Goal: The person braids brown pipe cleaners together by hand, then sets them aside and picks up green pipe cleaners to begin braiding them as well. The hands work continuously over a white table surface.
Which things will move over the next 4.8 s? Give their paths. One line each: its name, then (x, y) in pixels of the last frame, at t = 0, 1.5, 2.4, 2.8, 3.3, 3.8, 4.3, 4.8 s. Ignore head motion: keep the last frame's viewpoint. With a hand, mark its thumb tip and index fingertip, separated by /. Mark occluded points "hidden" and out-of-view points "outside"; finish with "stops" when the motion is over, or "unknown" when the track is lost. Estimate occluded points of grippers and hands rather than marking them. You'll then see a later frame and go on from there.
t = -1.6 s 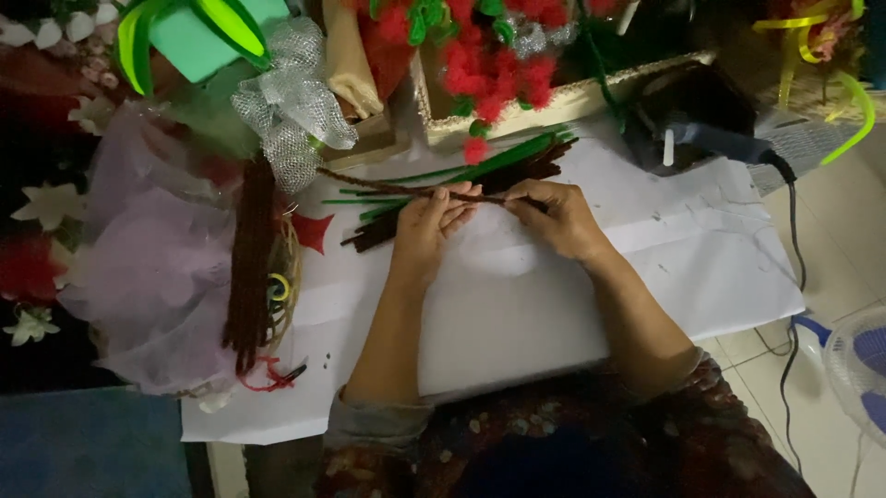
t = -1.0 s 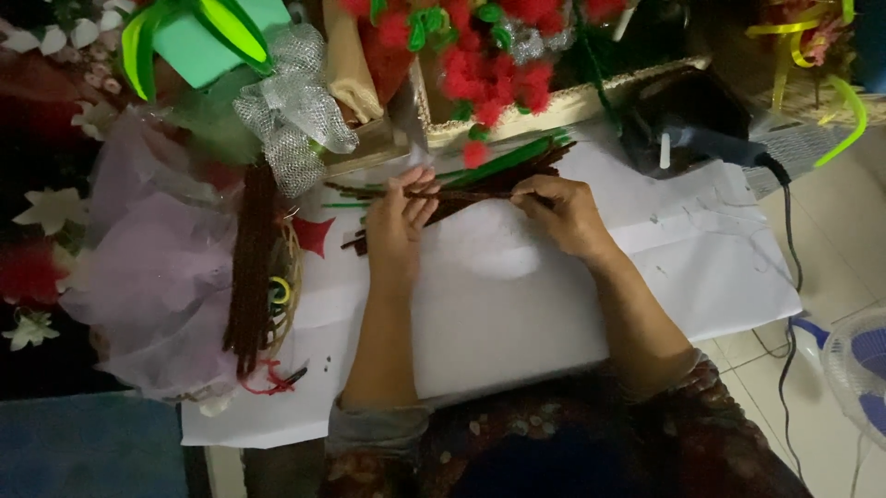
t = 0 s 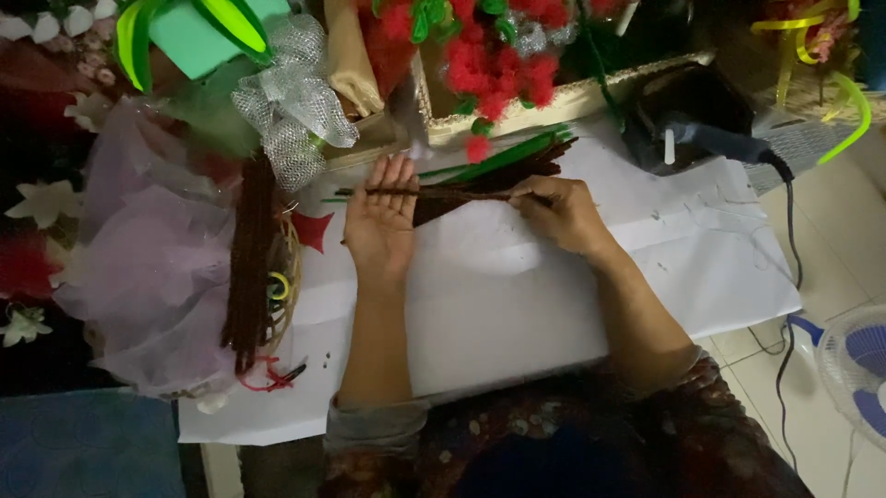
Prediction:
twisted brown pipe cleaner: (440, 194) (426, 228) (424, 231) (424, 230) (415, 232) (422, 234) (415, 233) (422, 237)
left hand: (359, 181)/(382, 158) (495, 224)/(492, 235) (499, 229)/(498, 244) (492, 224)/(497, 234) (477, 213)/(480, 222) (496, 237)/(493, 250) (480, 215)/(480, 224) (488, 234)/(484, 247)
right hand: (515, 201)/(509, 193) (505, 211)/(500, 219) (514, 205)/(514, 202) (511, 212)/(511, 203) (505, 235)/(498, 230) (515, 209)/(508, 209) (503, 232)/(501, 243) (514, 210)/(512, 216)

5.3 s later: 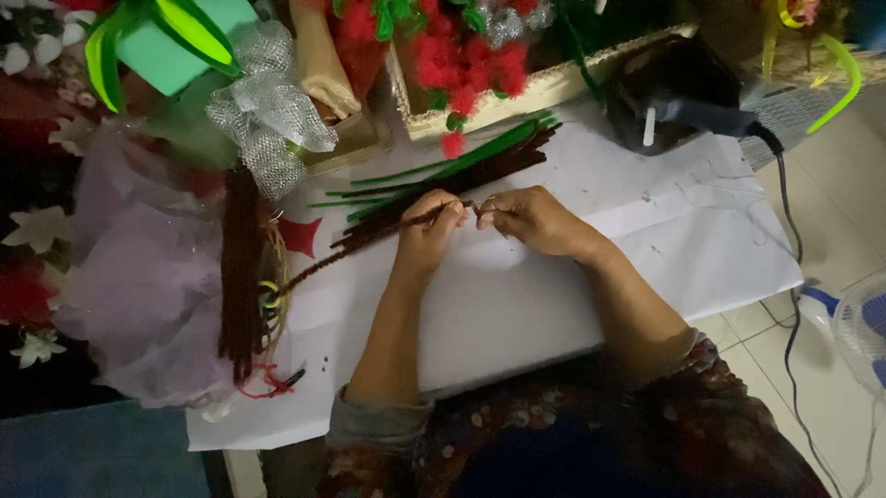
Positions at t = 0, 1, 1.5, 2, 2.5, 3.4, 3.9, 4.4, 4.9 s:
left hand: (460, 207)/(463, 221) (471, 225)/(469, 238) (454, 204)/(458, 216) (464, 223)/(464, 234) (455, 206)/(455, 218) (463, 214)/(466, 229) (447, 203)/(447, 217) (459, 218)/(458, 234) (458, 214)/(460, 229)
right hand: (485, 212)/(489, 228) (492, 197)/(491, 199) (478, 212)/(479, 217) (489, 193)/(488, 198) (484, 205)/(482, 214) (490, 195)/(490, 203) (480, 209)/(477, 199) (489, 198)/(495, 185) (486, 196)/(486, 191)

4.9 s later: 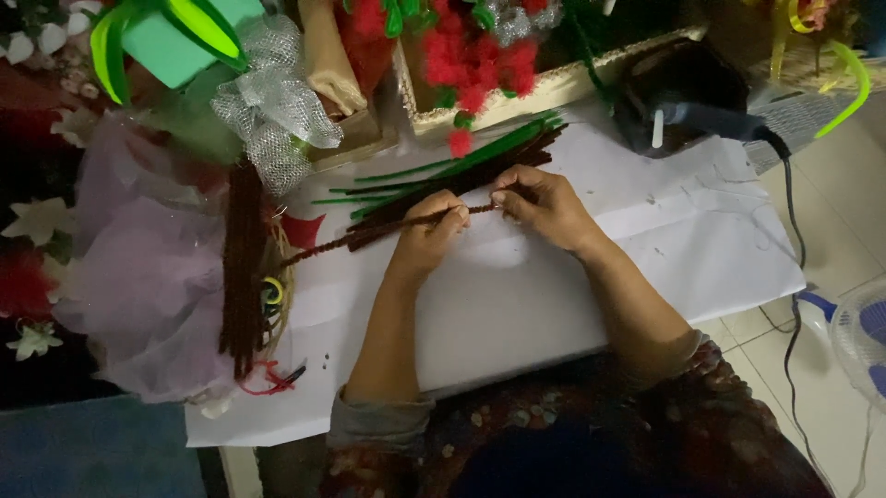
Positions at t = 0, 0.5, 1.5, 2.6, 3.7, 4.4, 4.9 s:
twisted brown pipe cleaner: (404, 223) (396, 222) (392, 240) (398, 224) (395, 231) (396, 222) (399, 216)
right hand: (493, 195)/(493, 190) (488, 210)/(490, 198) (498, 198)/(499, 214) (492, 193)/(496, 190) (489, 202)/(490, 195) (485, 215)/(486, 196) (485, 210)/(484, 193)

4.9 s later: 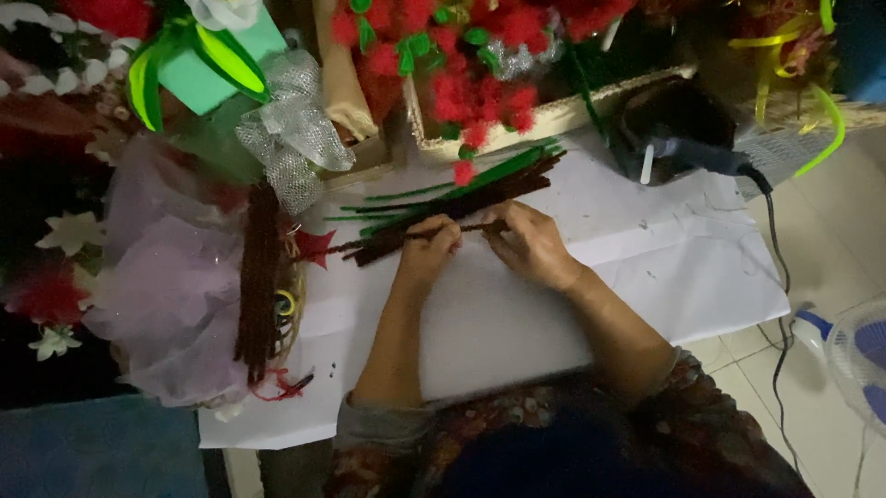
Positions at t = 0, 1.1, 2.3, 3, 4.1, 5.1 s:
twisted brown pipe cleaner: (404, 237) (404, 238) (403, 245) (395, 252) (413, 213) (410, 215)
left hand: (458, 229)/(458, 247) (458, 225)/(461, 239) (463, 227)/(465, 242) (463, 227)/(466, 241) (429, 204)/(449, 203) (363, 194)/(388, 177)
right hand: (485, 232)/(484, 217) (482, 230)/(486, 219) (489, 219)/(495, 212) (491, 222)/(492, 214) (503, 212)/(502, 205) (504, 209)/(501, 206)

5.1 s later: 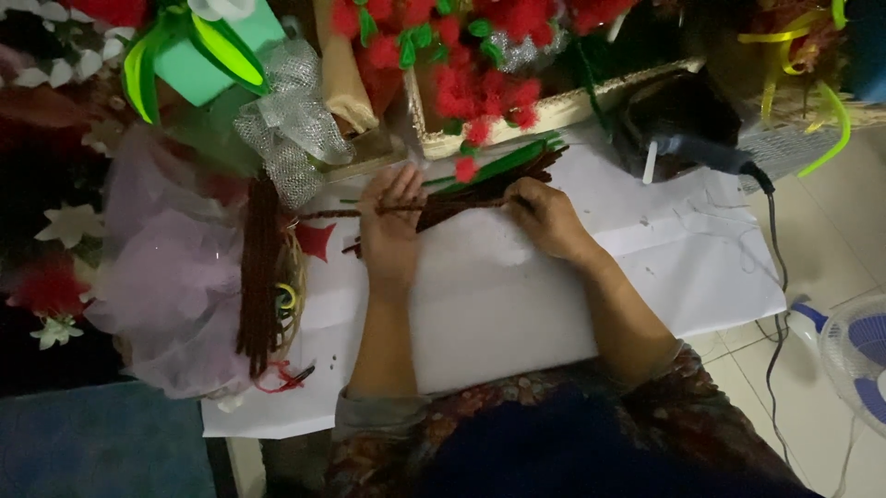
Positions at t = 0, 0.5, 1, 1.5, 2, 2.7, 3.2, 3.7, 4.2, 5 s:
twisted brown pipe cleaner: (413, 208) (411, 208) (409, 201) (393, 186) (229, 276) stops
left hand: (365, 188)/(390, 169) (364, 188)/(391, 173) (441, 203)/(466, 200) (406, 223)/(424, 214) (221, 316)/(220, 307) (220, 322)/(199, 316) (456, 213)/(446, 183) (468, 219)/(457, 194) (479, 222)/(468, 195) (476, 202)/(477, 190)
right hand: (507, 203)/(503, 199) (503, 201)/(502, 196) (501, 209)/(502, 204) (497, 208)/(497, 201) (497, 208)/(495, 203) (499, 202)/(496, 182) (499, 205)/(496, 185) (499, 191)/(500, 174) (496, 163)/(496, 165) (486, 161)/(485, 163)

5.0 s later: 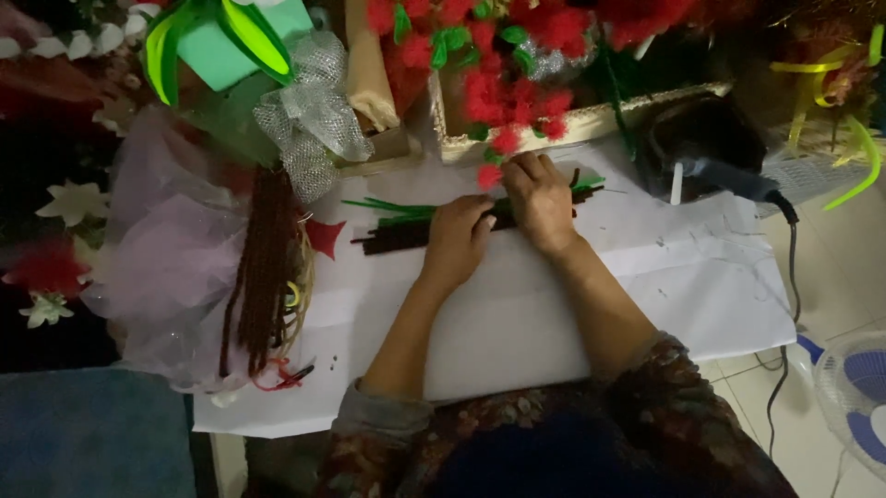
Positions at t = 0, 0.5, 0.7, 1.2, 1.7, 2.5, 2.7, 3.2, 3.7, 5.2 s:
thin metal wire: hidden (486, 189) (484, 187) (483, 183) (478, 189) (471, 181) (467, 187) (468, 187) (457, 185) (431, 205)
left hand: (494, 212)/(495, 199) (458, 184)/(463, 188) (436, 184)/(450, 185) (432, 185)/(448, 182) (425, 180)/(444, 181) (366, 173)/(389, 184) (368, 174)/(391, 185) (379, 171)/(402, 184) (362, 169)/(377, 182) (420, 182)/(430, 191)
right hand: (506, 171)/(505, 173) (500, 183)/(501, 187) (502, 181)/(503, 185) (507, 183)/(497, 191) (496, 184)/(491, 198) (517, 181)/(501, 186) (516, 182)/(495, 188) (506, 192)/(487, 202) (507, 183)/(501, 193) (485, 220)/(487, 210)

